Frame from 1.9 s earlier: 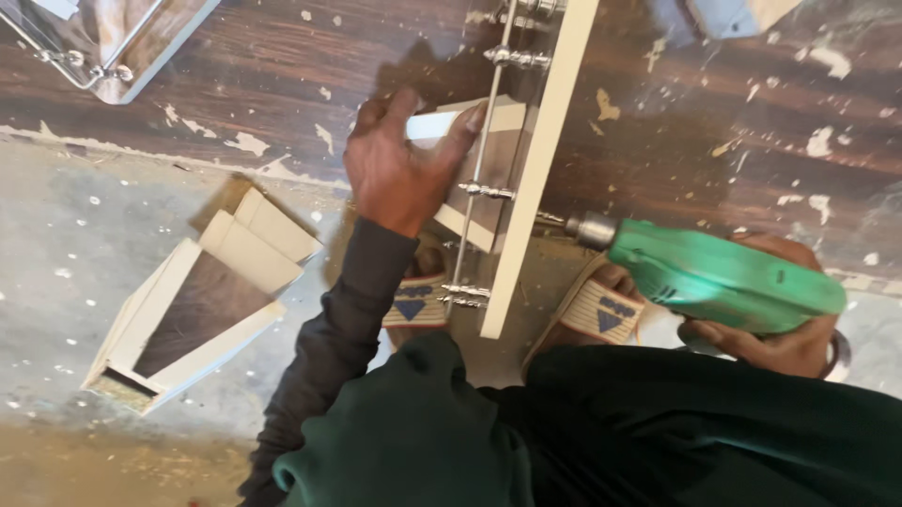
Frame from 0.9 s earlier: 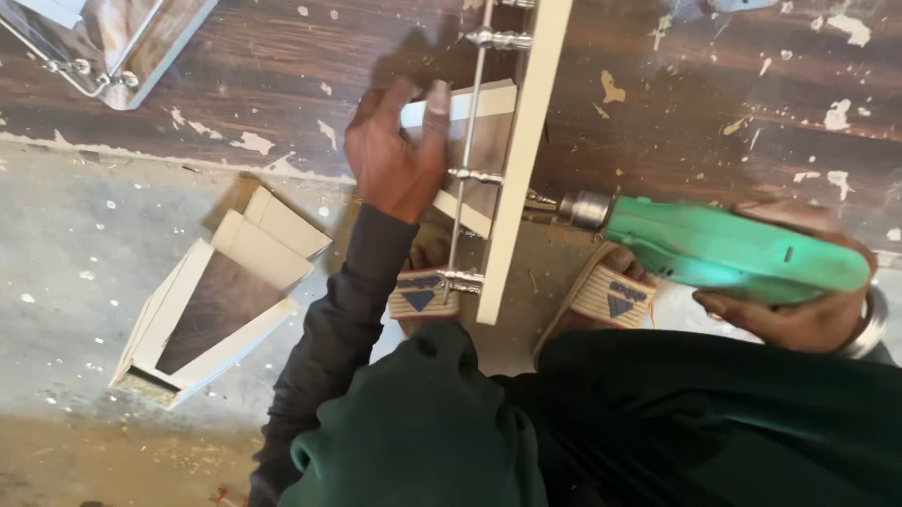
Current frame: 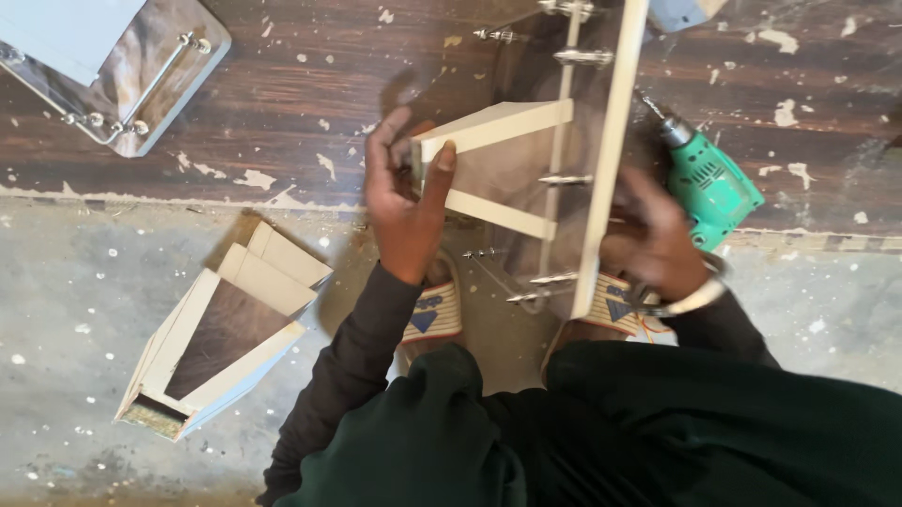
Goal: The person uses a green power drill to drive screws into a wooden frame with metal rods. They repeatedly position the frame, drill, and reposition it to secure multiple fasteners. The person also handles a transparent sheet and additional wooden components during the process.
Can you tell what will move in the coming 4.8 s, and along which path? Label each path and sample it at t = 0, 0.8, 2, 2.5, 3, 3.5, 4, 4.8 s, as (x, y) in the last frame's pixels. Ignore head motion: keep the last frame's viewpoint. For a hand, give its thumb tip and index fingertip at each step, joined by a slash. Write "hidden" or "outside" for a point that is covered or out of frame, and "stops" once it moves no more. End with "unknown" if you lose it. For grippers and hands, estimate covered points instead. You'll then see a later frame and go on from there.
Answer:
marbled shelf with metal rail and bracket: (567, 155) (428, 52) outside outside outside outside outside hidden
right hand: (605, 231)/(609, 181) (543, 104)/(524, 56) outside (691, 308)/(713, 286) (714, 350)/(737, 317) outside unknown

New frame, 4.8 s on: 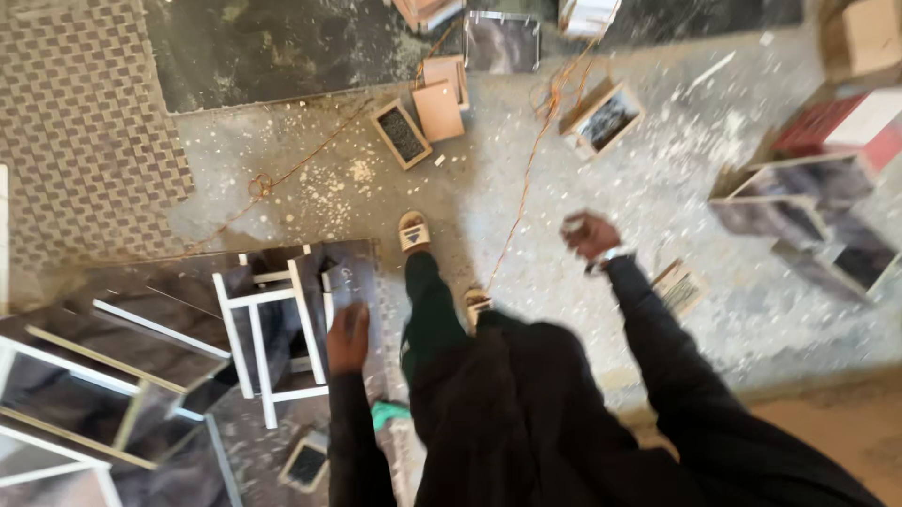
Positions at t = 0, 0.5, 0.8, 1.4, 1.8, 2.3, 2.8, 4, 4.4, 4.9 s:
marbled shelf with metal rail: hidden outside outside outside outside (496, 127) (364, 275) (430, 361) (438, 333) (425, 322)
stack of marbled shelves with rails: hidden hidden hidden outside outside outside (389, 499) outside (370, 465) (388, 435)
left hand: (371, 286)/(359, 280) outside outside outside outside (448, 91)/(424, 99) (427, 462)/(397, 464) (375, 506)/(367, 483) (377, 429)/(368, 405) (374, 411)/(368, 399)
right hand: (542, 219)/(549, 206) outside outside outside outside outside (357, 333)/(348, 330) (407, 445)/(407, 434) (415, 407)/(416, 398) (433, 376)/(433, 367)

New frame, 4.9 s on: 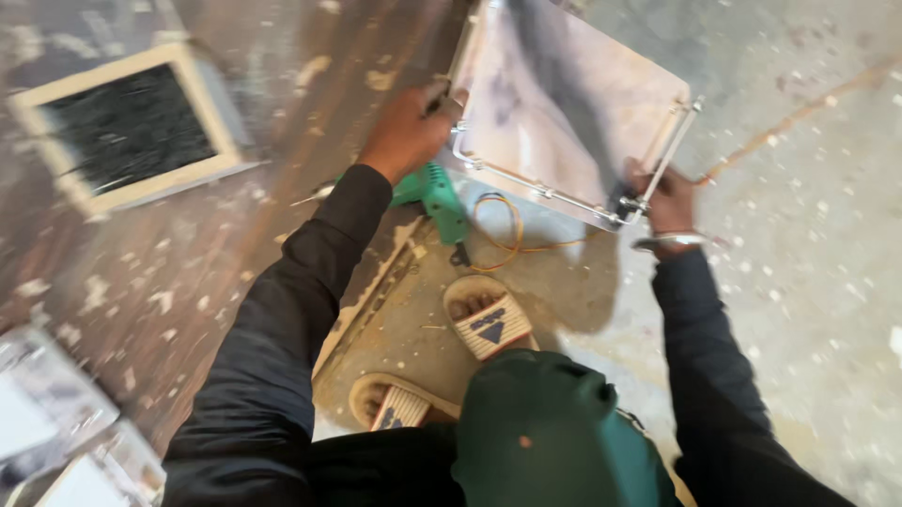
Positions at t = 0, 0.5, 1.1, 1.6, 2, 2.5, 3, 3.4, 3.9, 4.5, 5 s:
marbled shelf with metal rail: (571, 110) (557, 89) (234, 269) (232, 288) (221, 294) (237, 274) (236, 305) (249, 324) (254, 338) (252, 324) (175, 386)
stack of marbled shelves with rails: (561, 120) (311, 331) stops
tapered wooden bracket: outside outside outside outside outside (135, 420) (222, 347) (207, 399) (194, 419) stops
small black screw: hidden hidden hidden hidden hidden hidden hidden hidden (258, 313) (268, 298) (157, 481)
left hand: (480, 89)/(461, 75) (231, 270)/(227, 246) (150, 361)/(78, 319) outside outside (92, 446)/(90, 427) (204, 365)/(187, 353) (203, 401)/(172, 403) (235, 385)/(234, 374) (246, 385)/(248, 383) (207, 421)/(172, 409)
right hand: (633, 148)/(634, 139) (514, 185)/(534, 159) (315, 293)/(251, 261) (190, 286)/(165, 322) (186, 328)/(116, 314) (193, 300)/(152, 291) (251, 376)/(210, 326) (269, 395)/(241, 328) (360, 215)/(340, 184) (314, 254)/(310, 245) (275, 353)/(274, 346)

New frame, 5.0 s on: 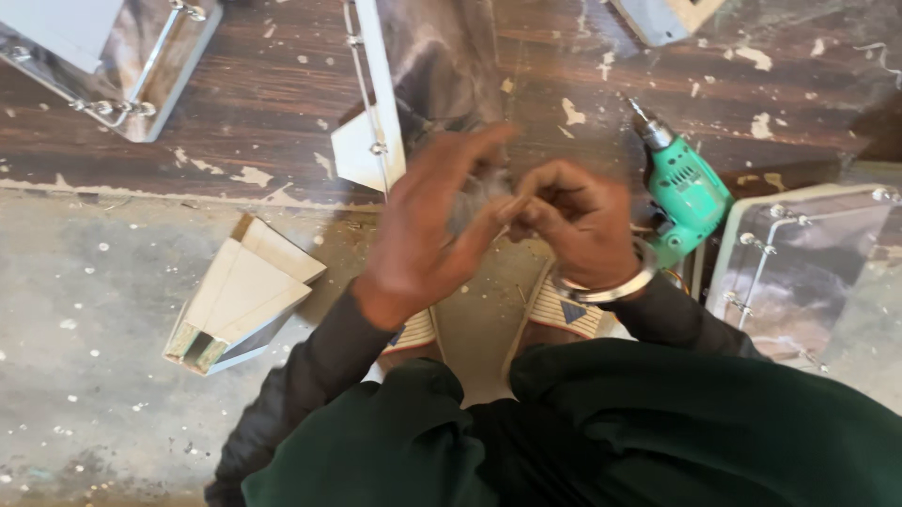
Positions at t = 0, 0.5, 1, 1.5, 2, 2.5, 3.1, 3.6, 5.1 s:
green power drill: (685, 187) (685, 187) (685, 187) (685, 187) (643, 171) (639, 199) (625, 252) (629, 255) (690, 232)
marbled shelf with metal rail: (437, 92) (437, 92) (437, 92) (437, 92) (437, 92) (437, 92) (437, 92) (437, 92) (480, 150)
small black screw: (513, 211) (457, 177) (409, 157) (431, 166) (450, 146) (414, 140) (396, 154) (414, 176) (496, 165)
left hand: (502, 197)/(493, 147) (447, 175)/(436, 147) (404, 168)/(411, 149) (410, 171)/(421, 164) (441, 146)/(450, 133) (423, 119)/(439, 117) (420, 140)/(452, 134) (436, 169)/(462, 156) (459, 121)/(426, 159)
right hand: (525, 203)/(519, 193) outside (737, 224)/(815, 202) (647, 232)/(742, 218) (647, 214)/(643, 211) (645, 268)/(663, 206) (617, 292)/(663, 199) (658, 284)/(639, 195) (684, 279)/(687, 211)

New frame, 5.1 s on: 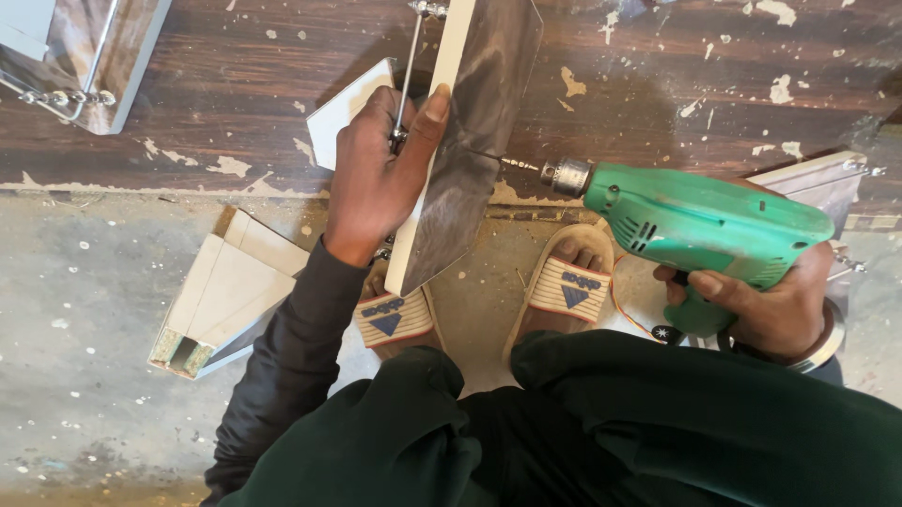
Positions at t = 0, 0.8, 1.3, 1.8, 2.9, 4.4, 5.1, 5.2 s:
green power drill: (705, 228) (694, 210) (702, 246) (686, 272) (666, 227) (707, 263) stops
marbled shelf with metal rail: (465, 134) (457, 145) (460, 152) (460, 152) (460, 152) (477, 147) (490, 146) (490, 144)
small black screw: (482, 154) hidden hidden hidden (465, 120) (507, 161) stops
left hand: (442, 99)/(409, 143) (407, 105)/(379, 70) (567, 228)/(572, 215) (552, 229)/(554, 215) (464, 129)/(474, 113) (450, 105)/(433, 121) (461, 111)/(441, 126) (460, 112)/(442, 125)
right hand: (694, 269)/(698, 192) (692, 238)/(691, 208) (700, 281)/(697, 252) (677, 303)/(683, 271) (658, 277)/(670, 209) (702, 304)/(706, 239) (693, 299)/(711, 226) (689, 301)/(717, 221)

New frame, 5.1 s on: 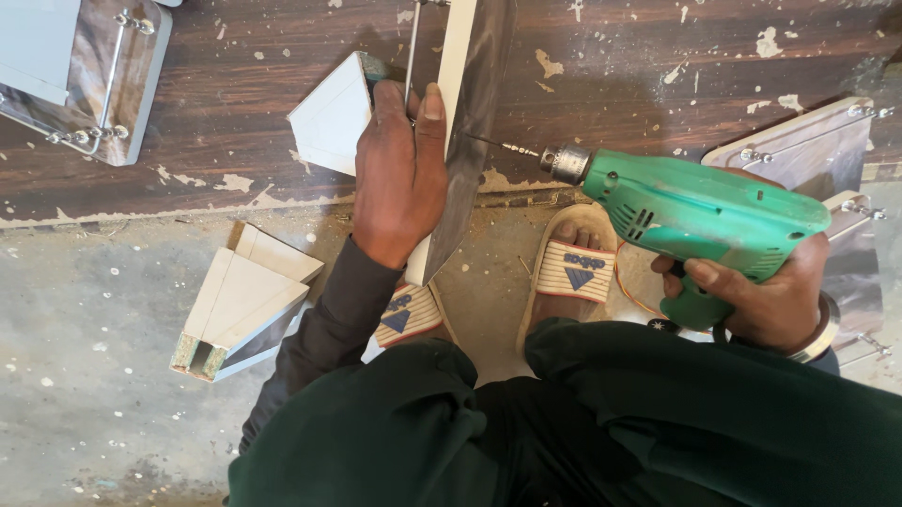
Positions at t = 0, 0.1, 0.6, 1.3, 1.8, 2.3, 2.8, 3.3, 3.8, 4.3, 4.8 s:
green power drill: (700, 218) (700, 220) (698, 212) (691, 209) (716, 202) (666, 210) (649, 208) (673, 208) (701, 213) (707, 218) (714, 219)
marbled shelf with metal rail: (462, 127) (462, 125) (459, 116) (459, 122) (463, 111) (463, 111) (463, 111) (463, 111) (527, 112) (516, 104) (522, 101)
tapered wooden bracket: (331, 117) (331, 117) (331, 117) (331, 117) (322, 123) (408, 111) (427, 128) (453, 131) (458, 125) (467, 116) (477, 116)
left hand: (432, 96)/(418, 117) (431, 98)/(419, 115) (426, 109)/(392, 87) (424, 96)/(416, 111) (431, 107)/(438, 71) (408, 93)/(349, 59) (429, 102)/(347, 92) (430, 106)/(380, 52) (425, 97)/(415, 64) (471, 125)/(406, 50) (499, 156)/(419, 61)
right hand: (692, 260)/(703, 184) (688, 263)/(708, 178) (686, 259)/(706, 173) (676, 262)/(707, 162) (710, 248)/(713, 174) (664, 251)/(668, 181) (650, 247)/(651, 181) (674, 242)/(671, 193) (703, 248)/(687, 199) (713, 260)/(700, 202) (715, 261)/(699, 208)

